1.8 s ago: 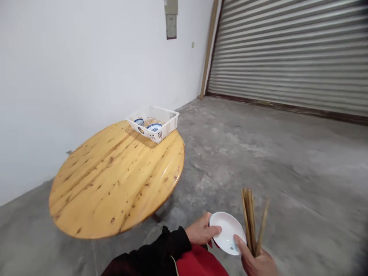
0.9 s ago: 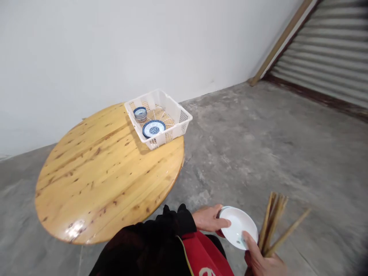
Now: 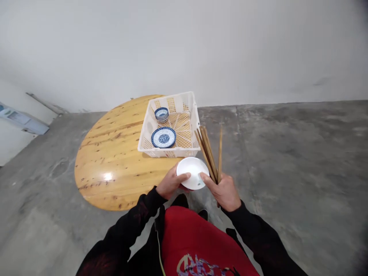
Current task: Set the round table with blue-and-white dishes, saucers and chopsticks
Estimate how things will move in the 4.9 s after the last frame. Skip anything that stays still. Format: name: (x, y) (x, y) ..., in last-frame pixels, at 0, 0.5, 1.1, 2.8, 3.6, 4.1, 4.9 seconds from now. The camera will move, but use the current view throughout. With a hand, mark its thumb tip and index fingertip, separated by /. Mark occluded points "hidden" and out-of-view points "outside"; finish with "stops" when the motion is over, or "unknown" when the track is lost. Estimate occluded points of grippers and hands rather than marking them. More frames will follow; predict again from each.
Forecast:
stack of white saucers: (193, 173) (174, 125) (175, 114) (181, 127) (178, 125) (178, 126) (179, 118)
bundle of wooden chopsticks: (211, 161) (186, 112) (209, 82) (221, 93) (219, 95) (216, 97) (197, 105)
left hand: (194, 173)/(193, 165) (175, 124)/(174, 123) (177, 113)/(175, 114) (180, 127)/(181, 127) (178, 125)/(178, 125) (176, 126)/(177, 126) (180, 112)/(180, 119)
right hand: (202, 172)/(202, 175) (178, 120)/(184, 127) (198, 95)/(199, 100) (211, 103)/(211, 106) (210, 106)/(210, 108) (206, 107)/(207, 111) (191, 109)/(193, 115)

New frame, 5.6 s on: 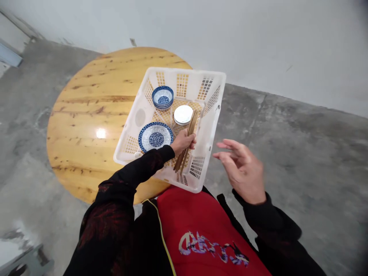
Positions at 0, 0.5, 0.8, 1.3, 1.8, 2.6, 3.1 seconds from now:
bundle of wooden chopsticks: (186, 142) (191, 145) (191, 147) stops
left hand: (197, 135)/(194, 137) (196, 141)/(193, 140) (195, 142)/(194, 142) (190, 145)/(191, 141) (190, 147)/(188, 144) (198, 129)/(197, 124) (199, 129)/(198, 126)
right hand: (218, 155)/(220, 143) (234, 161)/(233, 153) (239, 160)/(239, 153) (239, 158)/(239, 152) (242, 160)/(240, 156) (242, 161)/(239, 159) (240, 162)/(239, 158)

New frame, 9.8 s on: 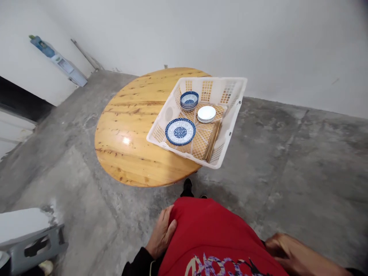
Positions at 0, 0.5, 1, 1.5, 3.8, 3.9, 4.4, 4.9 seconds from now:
blue-and-white plate: (181, 131) (181, 131) (181, 131) (181, 131) (185, 118) (180, 116) (139, 158) (124, 184)
left hand: (173, 220)/(175, 207) (178, 229)/(179, 213) (177, 244)/(178, 226) (154, 202)/(157, 191) (166, 117)/(166, 118) (160, 115)/(159, 117) (121, 157)/(123, 164) (109, 184)/(116, 179)

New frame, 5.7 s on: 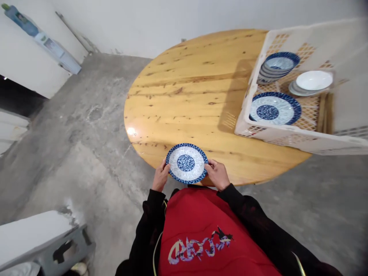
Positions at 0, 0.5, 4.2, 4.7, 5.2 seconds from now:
blue-and-white plate: (186, 163) (180, 144) (176, 139) stops
left hand: (170, 165)/(173, 158) (167, 143)/(170, 138) unknown

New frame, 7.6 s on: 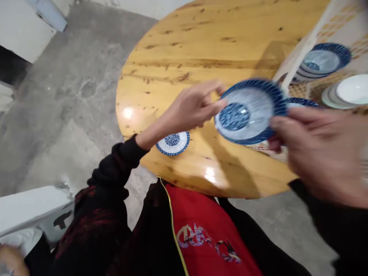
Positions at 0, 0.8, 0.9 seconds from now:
blue-and-white bowl: (249, 111) (170, 139) (169, 139)
left hand: (210, 113)/(213, 111) (164, 133)/(169, 130) (164, 133)/(168, 128)
right hand: (250, 128)/(251, 138) (182, 142)/(181, 144) (181, 143)/(181, 145)

